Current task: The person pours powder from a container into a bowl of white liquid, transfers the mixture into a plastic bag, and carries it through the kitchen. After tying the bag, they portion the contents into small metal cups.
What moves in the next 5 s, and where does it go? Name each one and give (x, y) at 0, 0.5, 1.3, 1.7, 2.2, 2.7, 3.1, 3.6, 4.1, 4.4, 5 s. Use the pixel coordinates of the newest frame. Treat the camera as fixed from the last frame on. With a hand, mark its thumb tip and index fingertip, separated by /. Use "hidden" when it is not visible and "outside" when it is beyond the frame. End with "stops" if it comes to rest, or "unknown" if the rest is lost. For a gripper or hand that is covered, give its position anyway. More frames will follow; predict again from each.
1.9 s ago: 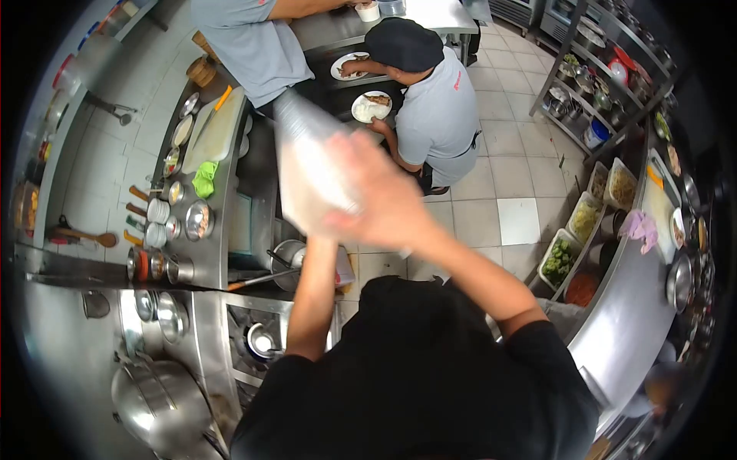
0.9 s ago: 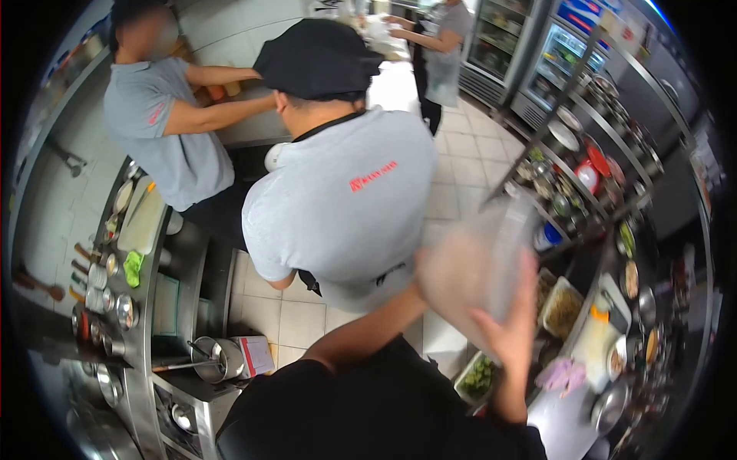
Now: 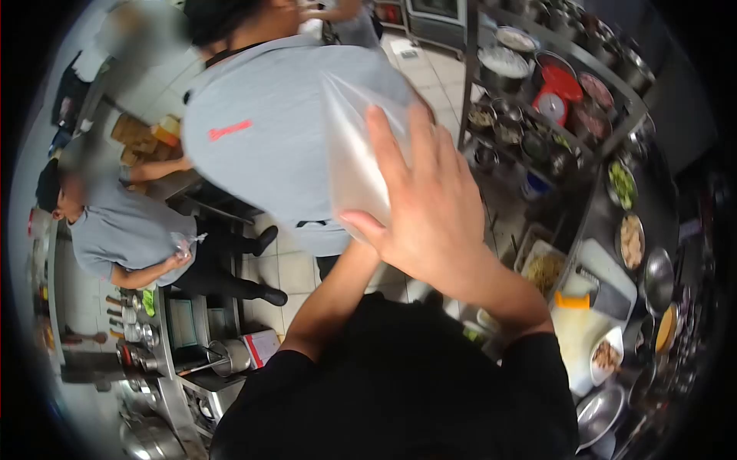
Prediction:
clear plastic bag of beige powder: (359, 155) (410, 261) (329, 226) (348, 160) (383, 99) (393, 48) (370, 28) (371, 21) (385, 20) (377, 7) (514, 162)
left hand: (399, 169)/(401, 152) (380, 215)/(390, 216) (312, 211)/(319, 211) (326, 149)/(336, 146) (355, 90)/(362, 89) (371, 45)/(374, 46) (355, 19)/(357, 15) (352, 22)/(354, 21) (360, 22)/(366, 19) (355, 6)/(359, 3) (504, 136)/(510, 142)
right hand: (367, 214)/(384, 110) (433, 228)/(413, 224) (329, 208)/(332, 210) (360, 138)/(356, 150) (395, 79)/(382, 88) (407, 44)/(400, 49) (391, 25)/(383, 31) (380, 19)/(377, 25) (387, 23)/(396, 27) outside (497, 271)/(501, 247)

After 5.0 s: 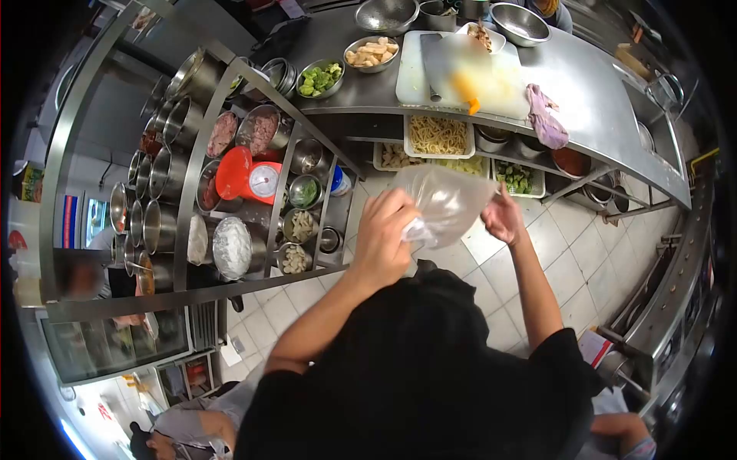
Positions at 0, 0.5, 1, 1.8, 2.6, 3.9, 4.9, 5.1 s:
clear plastic bag of beige powder: (440, 205) (422, 132) (344, 105) (239, 276) (245, 281) (541, 174) (668, 103) (672, 125)
small steel canister: hidden hidden hidden (122, 247) (138, 221) (615, 135) (609, 125) (609, 125)
small metal spoon: hidden hidden hidden (122, 236) (137, 214) (613, 137) (618, 127) (618, 127)
left hand: (405, 228)/(410, 217) (401, 88)/(407, 88) (344, 95)/(345, 80) (250, 283)/(246, 271) (256, 294)/(253, 283) (512, 170)/(516, 168) unknown
right hand: (500, 184)/(476, 189) (432, 147)/(406, 148) (477, 107)/(456, 106) (136, 171)/(128, 171) (123, 211)/(123, 205) (631, 147)/(631, 145) (651, 117)/(637, 116) (642, 113)/(628, 110)

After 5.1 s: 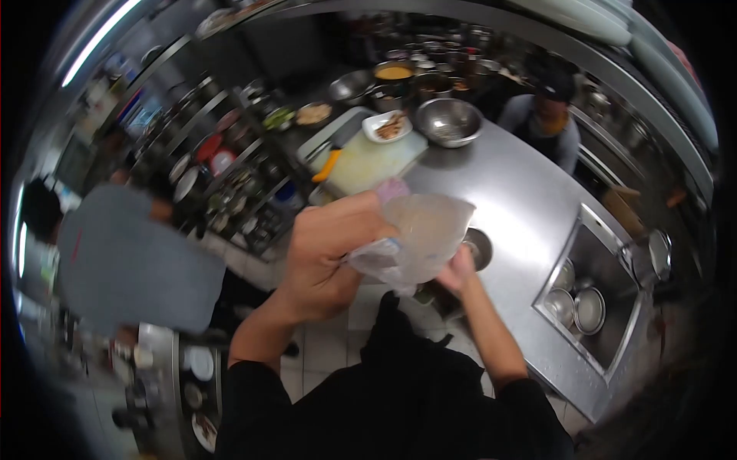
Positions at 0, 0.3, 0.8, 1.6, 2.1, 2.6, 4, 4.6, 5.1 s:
clear plastic bag of beige powder: (420, 236) (373, 400) (307, 441) (454, 325) (239, 342) (181, 424) (238, 329) (447, 416) (518, 340)
left hand: (386, 244)/(389, 241) (340, 372)/(353, 364) outside/(301, 443) (415, 269)/(420, 302) (207, 330)/(215, 298) (169, 415)/(166, 391) (207, 319)/(205, 295) (388, 421)/(429, 363) (506, 312)/(536, 325)
right hand: (448, 228)/(424, 217) (386, 368)/(373, 331) (307, 436)/(297, 427) (509, 232)/(470, 194) (238, 380)/(223, 314) (177, 446)/(145, 416) (256, 319)/(250, 317) (421, 388)/(417, 372) (516, 275)/(519, 277)

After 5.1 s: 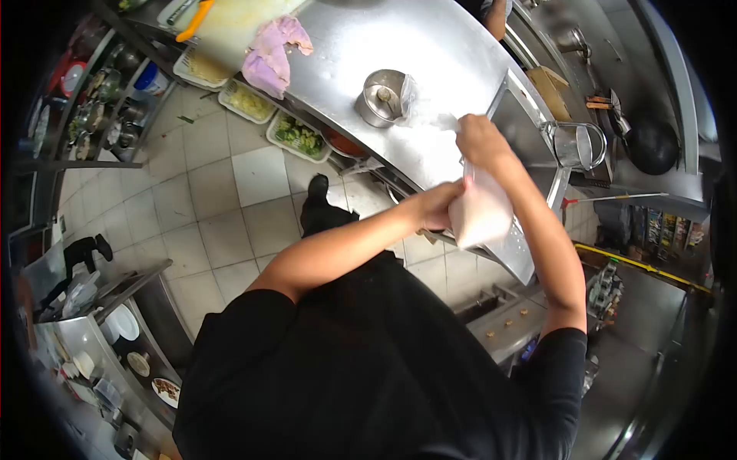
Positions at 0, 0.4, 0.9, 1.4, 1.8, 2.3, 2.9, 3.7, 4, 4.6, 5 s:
clear plastic bag of beige powder: (478, 207) (447, 142) (437, 107) (427, 98) (430, 100) (424, 94) (429, 97) (443, 88) (429, 86) stops
left hand: (470, 175)/(494, 189) (439, 112)/(470, 116) (418, 81)/(456, 83) (415, 71)/(452, 72) (418, 76)/(444, 73) (414, 79)/(439, 77) (398, 101)/(397, 70) (390, 51)/(388, 48) (362, 55)/(360, 54) (364, 58)/(365, 55) (367, 55)/(372, 52)
right hand: (463, 129)/(465, 131) (423, 94)/(426, 97) (404, 80)/(436, 82) (471, 95)/(468, 77) (483, 103)/(484, 98) (459, 105)/(461, 102) (491, 76)/(492, 75) (491, 64)/(491, 73) (481, 88)/(478, 69) (490, 69)/(485, 71) (489, 68)/(482, 72)

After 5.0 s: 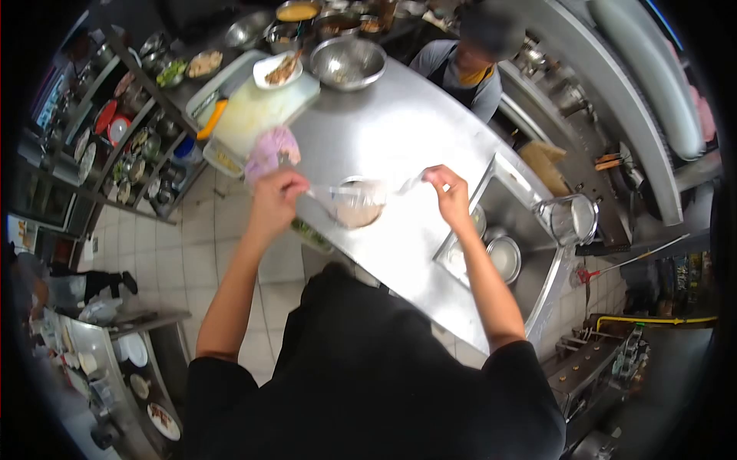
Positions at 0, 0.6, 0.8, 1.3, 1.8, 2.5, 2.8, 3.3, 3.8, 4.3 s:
clear plastic bag of beige powder: (359, 200) (374, 203) (359, 192) (375, 188) (359, 187) (362, 181) (355, 194) (366, 190) (374, 178) (383, 174)
left hand: (301, 184)/(303, 182) (379, 172)/(379, 173) (326, 186)/(327, 180) (343, 227)/(347, 219) (343, 225)/(342, 226) (341, 222)/(338, 217) (336, 216)/(335, 212) (338, 211)/(336, 207) (334, 213)/(333, 208) (329, 207)/(330, 204)
right hand: (427, 171)/(424, 175) (368, 211)/(377, 172) (363, 182)/(357, 184) (373, 178)/(366, 177) (367, 166)/(360, 170) (357, 188)/(354, 175) (352, 189)/(344, 184) (358, 183)/(351, 181) (367, 164)/(370, 163) (393, 150)/(399, 143)

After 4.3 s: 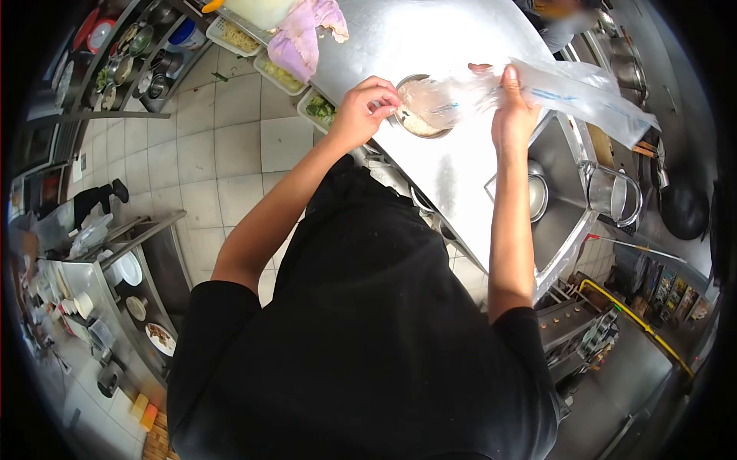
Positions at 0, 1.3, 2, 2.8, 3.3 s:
clear plastic bag of beige powder: (489, 90) (567, 223) (598, 260) hidden hidden
left hand: (393, 106)/(396, 102) (571, 246)/(590, 193) (588, 273)/(599, 247) (487, 234)/(473, 211) (437, 279)/(431, 270)
right hand: (509, 66)/(512, 59) (570, 209)/(568, 200) (583, 272)/(595, 267) (546, 214)/(548, 210) (585, 267)/(584, 262)

